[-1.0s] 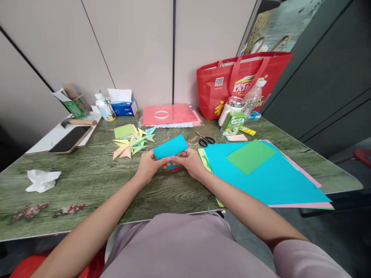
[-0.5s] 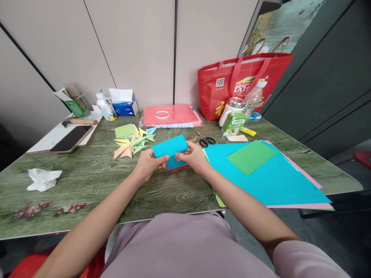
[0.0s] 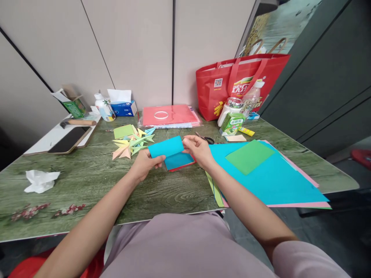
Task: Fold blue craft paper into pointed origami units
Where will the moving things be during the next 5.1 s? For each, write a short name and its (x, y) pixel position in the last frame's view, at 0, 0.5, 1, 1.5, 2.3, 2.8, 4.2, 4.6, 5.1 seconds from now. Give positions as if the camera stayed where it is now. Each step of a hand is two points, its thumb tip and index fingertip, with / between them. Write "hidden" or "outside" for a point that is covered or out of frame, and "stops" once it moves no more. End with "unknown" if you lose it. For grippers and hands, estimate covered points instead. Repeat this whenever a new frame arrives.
small blue paper square: (166, 148) (169, 151) (172, 148) (172, 148) (173, 150) (165, 152) (166, 152) (170, 150) (174, 155)
left hand: (167, 157)/(160, 161) (170, 159)/(164, 151) (162, 154)/(154, 143) (165, 155)/(157, 143) (166, 149)/(164, 148) (163, 149)/(155, 138) (167, 153)/(156, 136) (168, 154)/(167, 150) (163, 161)/(175, 150)
right hand: (184, 141)/(185, 139) (174, 157)/(175, 150) (176, 154)/(180, 148) (177, 153)/(179, 148) (178, 149)/(177, 146) (168, 166)/(165, 152) (172, 155)/(168, 147) (176, 149)/(176, 155) (185, 138)/(181, 148)

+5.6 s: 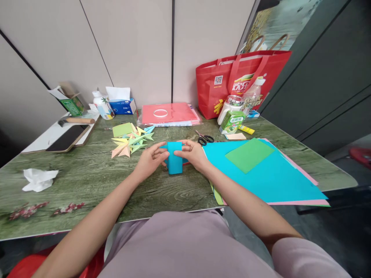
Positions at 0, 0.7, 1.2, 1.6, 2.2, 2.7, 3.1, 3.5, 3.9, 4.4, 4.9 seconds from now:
small blue paper square: (175, 158) (173, 165) (173, 165) (174, 166) (174, 170) (174, 170) (172, 163) (166, 151) stops
left hand: (170, 154)/(169, 143) (171, 154)/(167, 152) (169, 153)/(167, 152) (169, 155)/(167, 151) (170, 155)/(169, 154) (169, 155)/(168, 154) (165, 151)/(163, 150) (156, 143)/(153, 142) (154, 142)/(151, 141) (154, 142)/(151, 141) (156, 142)/(152, 146)
right hand: (175, 153)/(176, 144) (173, 155)/(175, 154) (173, 156)/(173, 152) (172, 157)/(173, 154) (169, 163)/(172, 155) (169, 162)/(172, 157) (170, 160)/(171, 155) (173, 153)/(175, 150) (177, 148)/(178, 148) stops

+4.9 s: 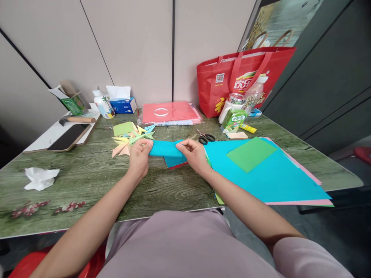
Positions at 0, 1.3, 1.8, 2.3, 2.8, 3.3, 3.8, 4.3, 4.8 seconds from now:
small blue paper square: (166, 149) (168, 153) (168, 154) (169, 152) (170, 152) (168, 152) (168, 151) (171, 157) (170, 156)
left hand: (156, 141)/(152, 145) (164, 150)/(163, 148) (166, 151)/(165, 149) (165, 149)/(166, 147) (166, 149)/(165, 147) (163, 147)/(164, 146) (162, 147)/(163, 145) (167, 152)/(170, 151) (166, 152)/(169, 152)
right hand: (178, 146)/(179, 148) (176, 150)/(179, 151) (175, 149)/(176, 149) (170, 159)/(175, 150) (170, 159)/(175, 150) (173, 157)/(174, 150) (176, 158)/(183, 150) (170, 163)/(173, 151) (172, 164)/(173, 155)

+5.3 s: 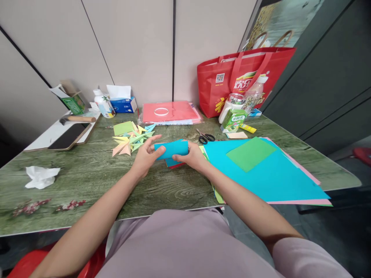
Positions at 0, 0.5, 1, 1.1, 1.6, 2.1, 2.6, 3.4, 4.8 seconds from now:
small blue paper square: (172, 150) (171, 149) (171, 148) (171, 148) (171, 149) (175, 144) (170, 150) (163, 143) (166, 151)
left hand: (166, 148)/(163, 137) (170, 157)/(162, 151) (169, 157)/(162, 149) (168, 157)/(161, 149) (169, 157)/(161, 147) (163, 152)/(154, 142) (171, 153)/(169, 153) (165, 147)/(162, 148) (169, 153)/(161, 157)
right hand: (173, 157)/(175, 148) (172, 156)/(177, 152) (172, 156)/(177, 152) (172, 156)/(177, 152) (172, 156)/(178, 151) (175, 152)/(181, 147) (172, 158)/(176, 153) (178, 150)/(181, 146) (175, 148)/(175, 148)

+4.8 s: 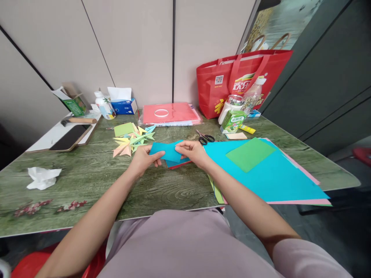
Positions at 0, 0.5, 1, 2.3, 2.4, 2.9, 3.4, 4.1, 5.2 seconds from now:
small blue paper square: (166, 151) (167, 149) (168, 149) (168, 148) (169, 147) (170, 148) (168, 148) (173, 144) (171, 144)
left hand: (169, 153)/(161, 157) (167, 151)/(164, 150) (166, 150)/(164, 152) (170, 153)/(164, 142) (169, 153)/(164, 145) (171, 155)/(166, 144) (166, 151)/(164, 144) (161, 146)/(160, 132) (172, 158)/(172, 153)
right hand: (176, 149)/(175, 149) (176, 150)/(176, 148) (175, 150)/(174, 148) (173, 155)/(171, 151) (171, 158)/(170, 152) (170, 161)/(169, 147) (176, 149)/(174, 141) (183, 142)/(181, 139) (182, 143)/(180, 140)

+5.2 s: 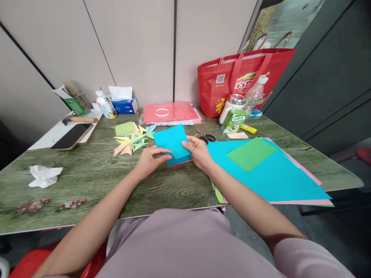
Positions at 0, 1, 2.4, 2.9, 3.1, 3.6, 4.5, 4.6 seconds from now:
right hand: (182, 142)/(180, 139) (170, 158)/(174, 145) (170, 158)/(173, 148) (170, 156)/(173, 150) stops

